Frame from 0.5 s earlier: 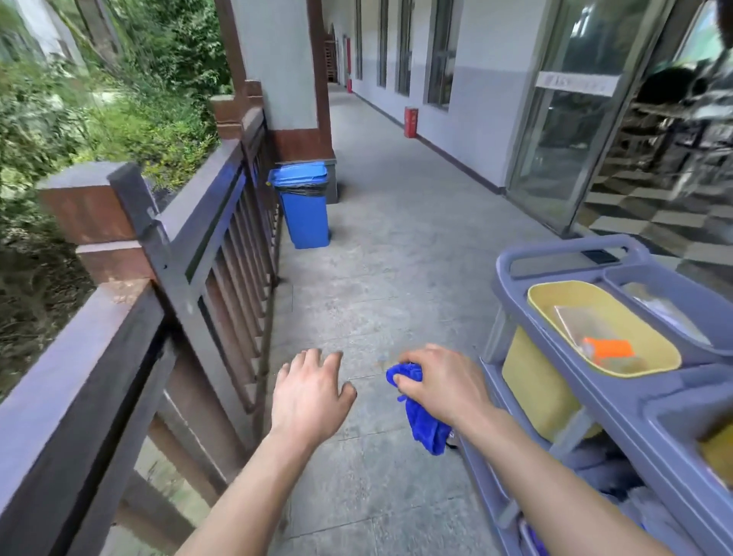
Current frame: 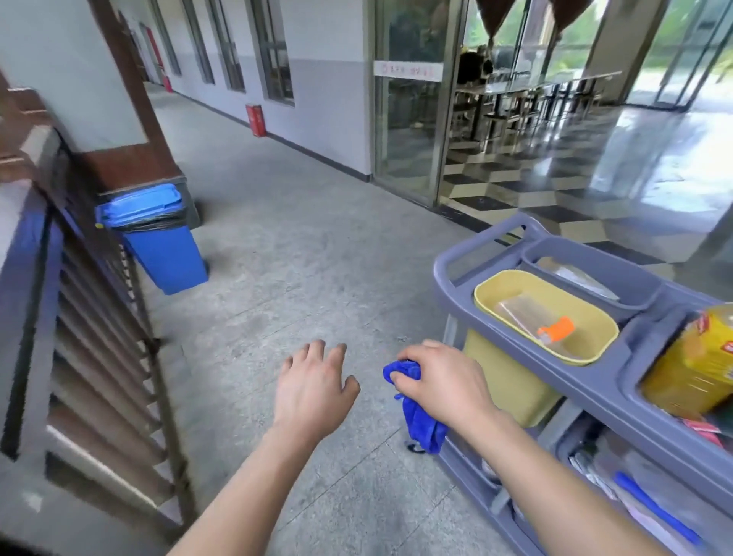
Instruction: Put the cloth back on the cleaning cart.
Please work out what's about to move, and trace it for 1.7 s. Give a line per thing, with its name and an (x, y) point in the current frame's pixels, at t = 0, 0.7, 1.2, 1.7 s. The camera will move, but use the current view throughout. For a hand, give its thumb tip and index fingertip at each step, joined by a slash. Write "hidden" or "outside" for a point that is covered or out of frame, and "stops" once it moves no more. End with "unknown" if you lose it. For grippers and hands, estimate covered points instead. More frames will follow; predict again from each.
blue cleaning cloth: (419, 408) (538, 349) (624, 339) (621, 344)
left hand: (351, 372)/(340, 343) (481, 315)/(478, 292) (556, 315)/(554, 298) (563, 334)/(571, 312)
right hand: (397, 373)/(398, 360) (525, 315)/(529, 314) (632, 315)/(641, 314) (602, 348)/(622, 344)

